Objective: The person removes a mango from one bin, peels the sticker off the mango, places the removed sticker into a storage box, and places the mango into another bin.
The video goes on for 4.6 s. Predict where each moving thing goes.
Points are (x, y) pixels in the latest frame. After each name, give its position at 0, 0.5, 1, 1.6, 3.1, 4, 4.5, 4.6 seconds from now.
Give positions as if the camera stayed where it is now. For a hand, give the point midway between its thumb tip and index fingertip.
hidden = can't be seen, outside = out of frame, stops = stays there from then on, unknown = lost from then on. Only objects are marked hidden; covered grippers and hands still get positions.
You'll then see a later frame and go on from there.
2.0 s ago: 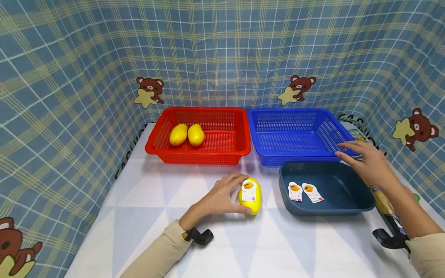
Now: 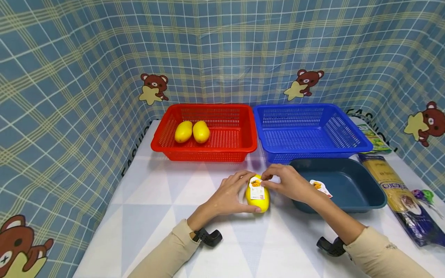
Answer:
white sticker with mango picture: (257, 188) (258, 181) (290, 175) (320, 177) (336, 188) stops
right hand: (260, 184) (264, 177) (297, 173) (326, 174) (332, 178) (294, 177) (269, 187) (266, 189)

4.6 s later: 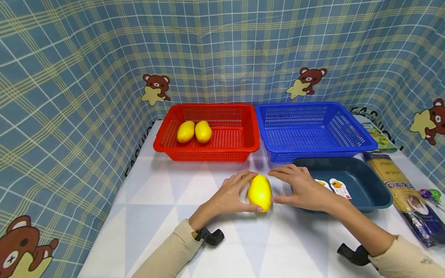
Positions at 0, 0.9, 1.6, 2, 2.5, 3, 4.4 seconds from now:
left hand: (257, 192) (253, 185) (213, 150) (186, 142) (163, 139) (160, 140) (161, 144)
right hand: (268, 188) (258, 193) (257, 193) (259, 195) (258, 195) (258, 194) (257, 189)

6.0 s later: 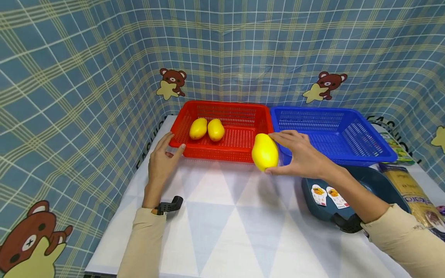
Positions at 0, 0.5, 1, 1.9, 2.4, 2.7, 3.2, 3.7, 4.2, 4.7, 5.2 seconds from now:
yellow mango: (265, 153) (258, 138) (249, 124) (233, 112) (229, 120) (228, 121) (226, 122) (228, 129) stops
right hand: (265, 154) (258, 138) (249, 124) (231, 111) (227, 119) (226, 120) (224, 120) (228, 130) (228, 124) (245, 125) (268, 136)

